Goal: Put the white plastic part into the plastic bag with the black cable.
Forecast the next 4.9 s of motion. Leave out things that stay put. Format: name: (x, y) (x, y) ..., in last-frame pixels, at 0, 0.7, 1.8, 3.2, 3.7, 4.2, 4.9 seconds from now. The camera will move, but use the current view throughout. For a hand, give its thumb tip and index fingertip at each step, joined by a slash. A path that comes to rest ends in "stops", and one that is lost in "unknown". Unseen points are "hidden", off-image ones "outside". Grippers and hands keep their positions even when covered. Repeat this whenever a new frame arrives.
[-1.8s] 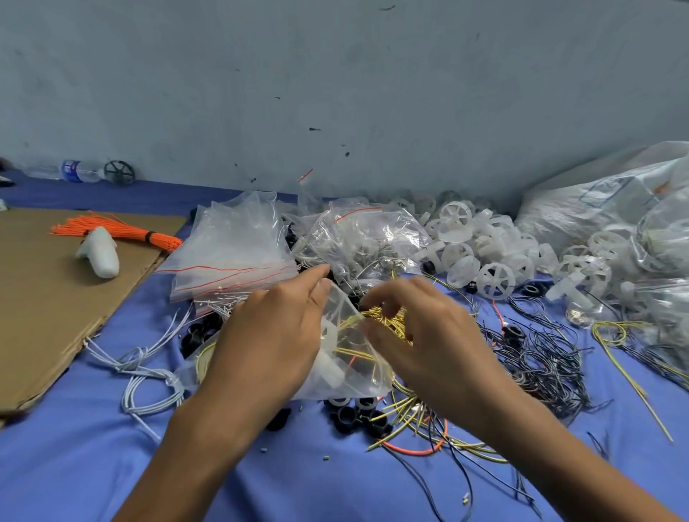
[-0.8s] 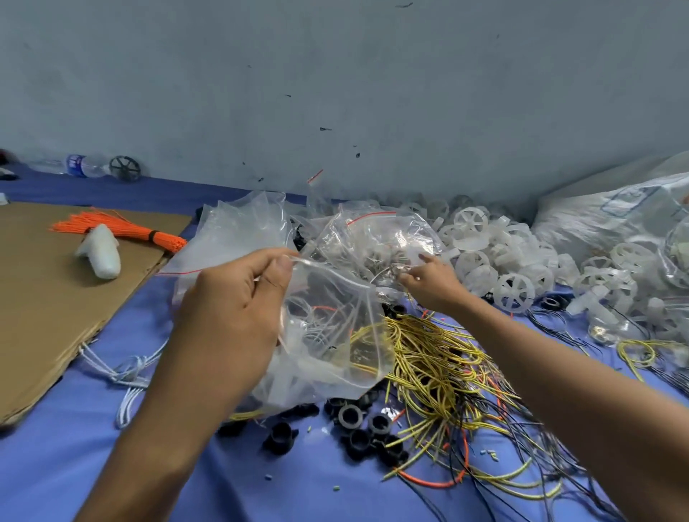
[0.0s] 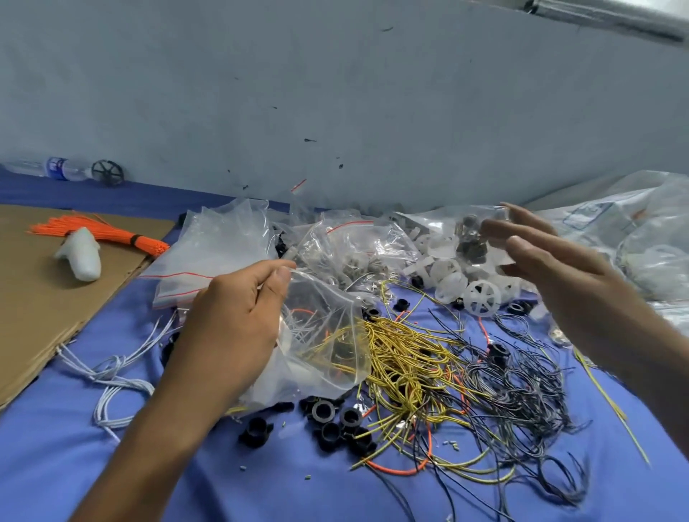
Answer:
clear zip bag filled with parts: (307, 347) (292, 369) (352, 353) (374, 409) (368, 414) (367, 422) (361, 415)
small clear packet of metal parts: (452, 237) hidden (328, 359) (360, 384) (345, 389) (349, 393) (345, 389)
left hand: (284, 266)/(298, 264) (304, 278)/(316, 268) (247, 308)/(261, 313) (312, 305)/(313, 277) (329, 306)/(322, 286) (316, 317)/(312, 310) (306, 315)/(302, 320)
right hand: (511, 241)/(481, 225) (288, 344)/(275, 347) (390, 226)/(362, 203) (472, 298)/(455, 262) (316, 311)/(331, 307) (315, 314)/(320, 314) (439, 353)/(435, 349)

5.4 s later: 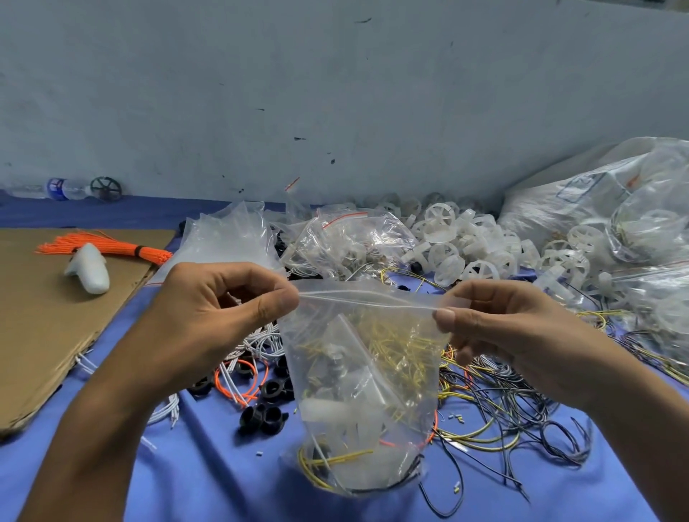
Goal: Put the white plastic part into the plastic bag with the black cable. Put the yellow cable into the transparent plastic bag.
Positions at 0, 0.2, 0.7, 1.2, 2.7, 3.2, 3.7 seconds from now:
left hand: (294, 302)/(299, 292) (294, 300)/(297, 292) (314, 301)/(318, 292) (316, 308)/(317, 301) unknown
right hand: (442, 328)/(436, 328) (433, 312)/(427, 307) (316, 303)/(320, 299) (374, 316)/(375, 317) unknown

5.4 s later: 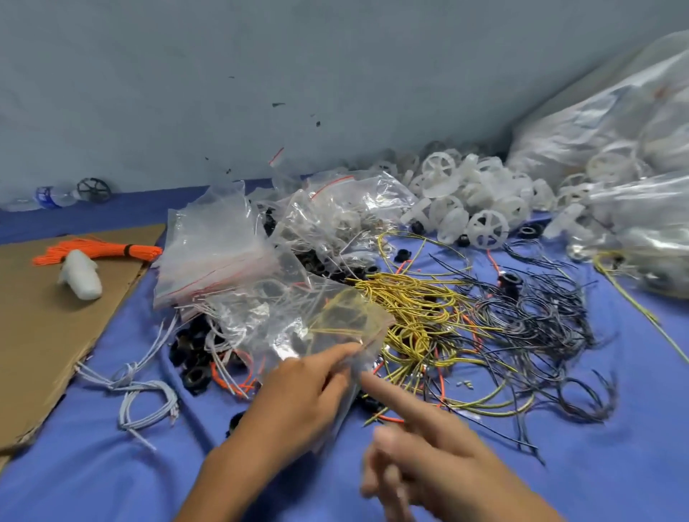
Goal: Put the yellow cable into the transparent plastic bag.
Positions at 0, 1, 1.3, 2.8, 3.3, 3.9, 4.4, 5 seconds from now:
clear zip bag with red seal: hidden (250, 334) (250, 338) (263, 329) (261, 332) (190, 275) (168, 273) (249, 304)
black plastic ring fitting: hidden (376, 392) (363, 384) (467, 377) (489, 285) (218, 297) hidden hidden
white cable: hidden hidden hidden hidden hidden (273, 310) (254, 308) (413, 212)

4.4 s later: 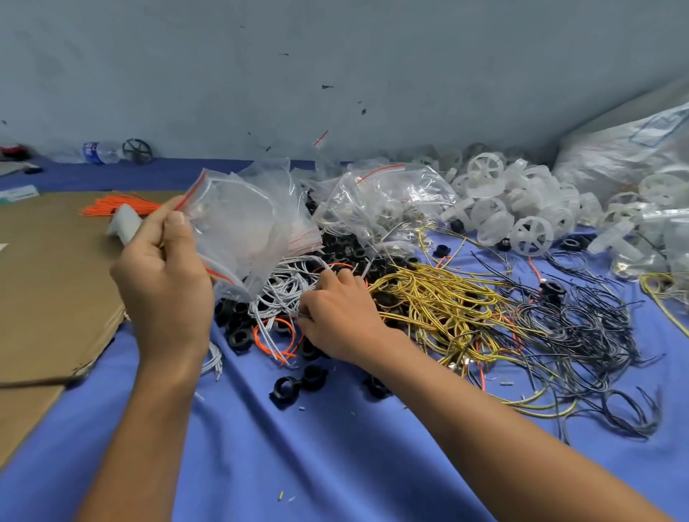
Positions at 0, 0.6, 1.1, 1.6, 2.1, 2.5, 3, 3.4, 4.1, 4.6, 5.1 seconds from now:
clear zip bag with red seal: (237, 231) (311, 272) (303, 279) (245, 308) (269, 311) (319, 280) (324, 294) (324, 294) (324, 300) (326, 305) (284, 281)
white cable: (301, 280) (497, 200) (327, 261) hidden hidden hidden (328, 294) (329, 294) (332, 296) (338, 296) (329, 297)
yellow cable: hidden hidden hidden hidden hidden hidden (469, 300) (476, 239) (492, 275) (457, 226) (379, 270)
left hand: (167, 213)/(184, 195) (281, 236)/(291, 220) (328, 254)/(334, 226) (349, 280)/(359, 257) (386, 295)/(410, 283) (300, 255)/(314, 221) (293, 244)/(307, 222) (294, 246)/(308, 222) (301, 252)/(313, 229) (315, 256)/(324, 231) (362, 278)/(378, 250)
right hand: (301, 310)/(310, 303) (508, 216)/(489, 212) (347, 293)/(347, 302) (318, 343)/(309, 319) unknown

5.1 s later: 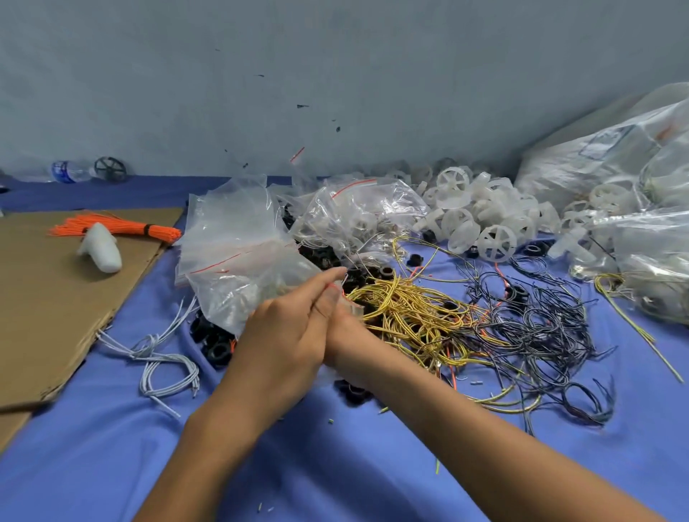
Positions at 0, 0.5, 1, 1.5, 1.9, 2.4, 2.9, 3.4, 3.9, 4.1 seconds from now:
clear zip bag with red seal: (258, 293) (293, 307) (296, 305) (299, 313) (296, 315) (228, 304) (265, 305) (240, 304) (297, 314) (298, 314)
yellow cable: (350, 279) (288, 317) (307, 314) (325, 320) (324, 326) hidden hidden hidden (299, 319) (304, 320)
yellow cable: hidden hidden (471, 328) (489, 154) (451, 207) (355, 251) (304, 275) (301, 305) (299, 340) (305, 342)
left hand: (333, 287)/(349, 260) (260, 255)/(275, 240) (263, 260)/(276, 243) (272, 263)/(284, 249) (282, 264)/(296, 250) (312, 275)/(323, 251) (280, 265)/(290, 245) (296, 266)/(313, 248) (272, 263)/(282, 245) (278, 264)/(288, 248)
right hand: (338, 296)/(304, 312) (326, 308)/(319, 306) (483, 258)/(452, 268) (556, 152)/(497, 178) (467, 231)/(421, 245) (292, 324)/(277, 328) (303, 320)/(295, 323) (293, 312)/(281, 302) (374, 298)/(359, 294) (499, 316)/(481, 311)

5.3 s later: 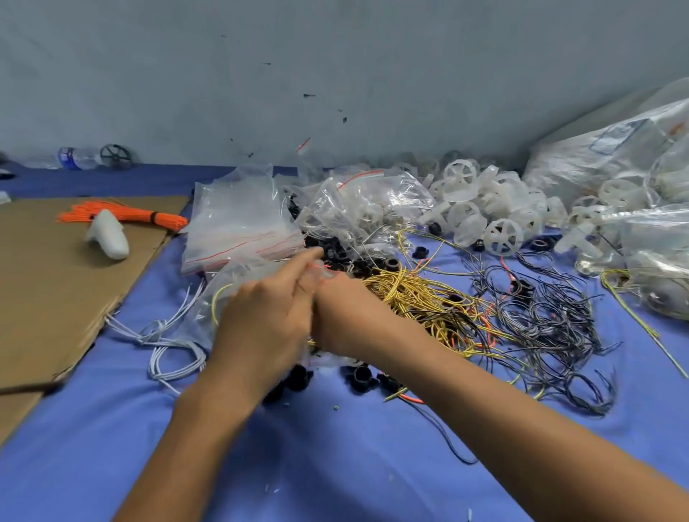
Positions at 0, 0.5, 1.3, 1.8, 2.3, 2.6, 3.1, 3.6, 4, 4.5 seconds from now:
clear zip bag with red seal: (231, 301) (269, 309) (317, 317) (327, 309) (318, 313) (318, 316) (269, 306) (266, 315) (296, 326) (284, 304)
yellow cable: (221, 303) (235, 317) (246, 309) (254, 303) (249, 307) (243, 316) (233, 324) (236, 331) (233, 331) (247, 314)
white plastic wheel: hidden hidden (480, 226) (473, 229) (504, 228) (513, 210) (373, 284) (361, 334) (351, 351) hidden
white plastic wheel: (503, 237) (503, 237) (503, 237) (501, 218) (524, 224) (535, 211) (390, 283) (370, 289) (442, 322) hidden
left hand: (312, 266)/(321, 240) (372, 333)/(373, 319) (303, 266)/(312, 241) (329, 280)/(342, 245) (324, 283)/(333, 273) (327, 277)/(332, 248) (331, 275)/(341, 256) (340, 282)/(350, 273) (327, 272)/(337, 262) (381, 308)/(390, 280)

